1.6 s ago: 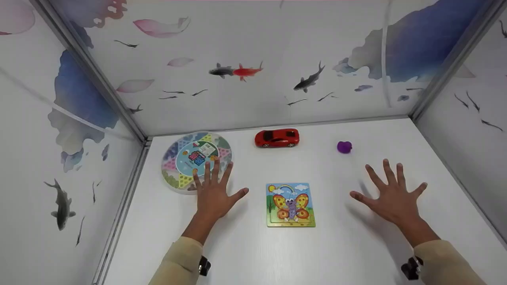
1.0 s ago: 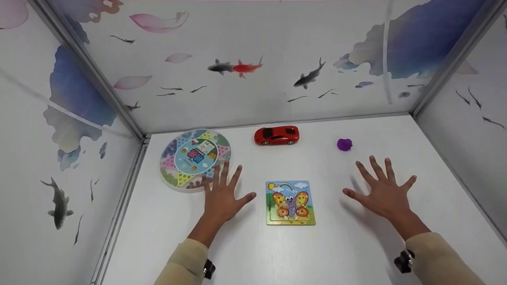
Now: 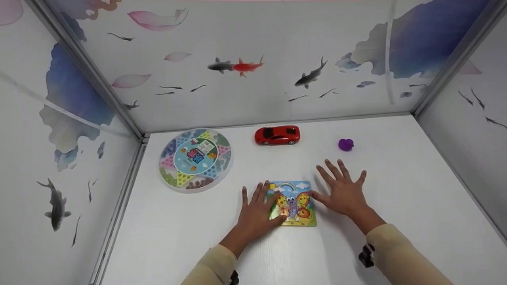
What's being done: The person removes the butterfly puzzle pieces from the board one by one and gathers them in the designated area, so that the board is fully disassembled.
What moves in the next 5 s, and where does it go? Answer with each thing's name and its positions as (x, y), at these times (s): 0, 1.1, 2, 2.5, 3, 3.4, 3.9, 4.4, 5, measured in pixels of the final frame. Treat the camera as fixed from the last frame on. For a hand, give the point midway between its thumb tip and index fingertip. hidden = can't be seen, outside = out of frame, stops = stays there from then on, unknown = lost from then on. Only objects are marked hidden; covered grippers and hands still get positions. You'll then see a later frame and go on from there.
puzzle piece with yellow sun: (276, 189) (276, 189) (273, 187) (274, 186) (274, 186) (274, 186) (291, 181) (318, 179) (319, 179)
right hand: (317, 180) (284, 192) (276, 188) (277, 188) (275, 188) (275, 189) (291, 183) (319, 183) (322, 183)

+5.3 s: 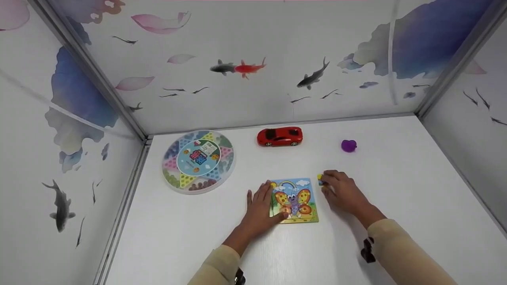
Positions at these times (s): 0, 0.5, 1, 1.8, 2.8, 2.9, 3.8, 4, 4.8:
puzzle piece with rainbow: (292, 186) (292, 186) (292, 186) (288, 186) (287, 186) (287, 186) (293, 182) (306, 178) (337, 180)
right hand: (323, 184) (300, 190) (290, 189) (289, 187) (290, 189) (290, 189) (296, 185) (308, 181) (342, 181)

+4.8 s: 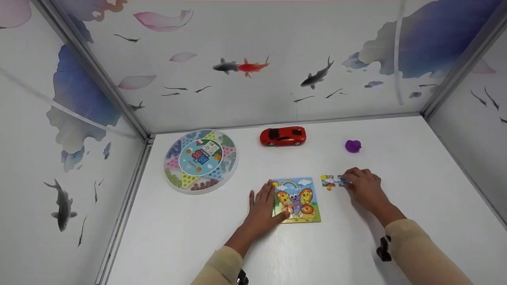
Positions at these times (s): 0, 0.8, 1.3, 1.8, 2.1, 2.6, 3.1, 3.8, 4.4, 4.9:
puzzle piece with cloud and wing tip: (307, 185) (307, 185) (307, 185) hidden hidden hidden (303, 185) (303, 185) (311, 182) (329, 179)
right hand: (346, 182) (331, 184) (307, 187) (304, 187) (304, 187) (303, 186) (302, 186) (302, 192) (310, 188) (329, 183)

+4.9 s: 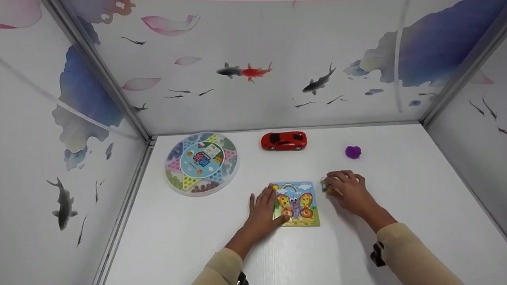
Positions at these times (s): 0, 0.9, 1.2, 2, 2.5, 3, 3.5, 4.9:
puzzle piece with cloud and wing tip: (330, 184) (356, 184) (358, 185) (357, 186) (357, 185) (363, 187) stops
right hand: (329, 188) (358, 186) (360, 188) (361, 188) (355, 187) (317, 190) (286, 201) (277, 201)

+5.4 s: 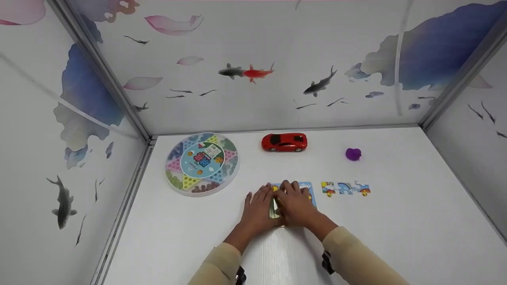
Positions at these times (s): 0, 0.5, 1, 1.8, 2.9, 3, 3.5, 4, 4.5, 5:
puzzle piece with tree and wing: (276, 203) (276, 204) (276, 202) (306, 201) (328, 202) (328, 202) (327, 202) (327, 203) (329, 203) (331, 203)
right hand: (277, 203) (278, 203) (276, 205) (306, 202) (328, 204) (329, 204) (328, 204) (328, 205) (312, 203) (292, 205)

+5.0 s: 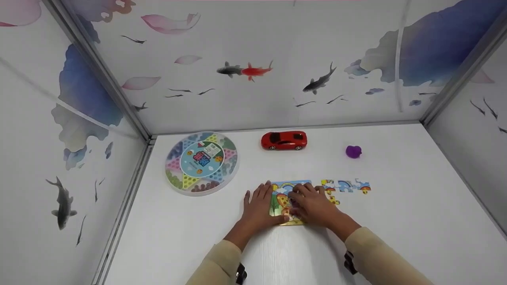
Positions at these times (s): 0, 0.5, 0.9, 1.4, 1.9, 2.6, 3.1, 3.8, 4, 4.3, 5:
puzzle piece with purple butterfly face: (291, 202) (291, 202) (291, 201) (291, 201) (291, 201) (291, 200) (291, 200) (297, 201) (303, 201) (319, 201) (350, 204)
right hand: (292, 203) (290, 202) (290, 200) (290, 202) (289, 205) (290, 202) (289, 205) (295, 200) (301, 201) (315, 203) (346, 206)

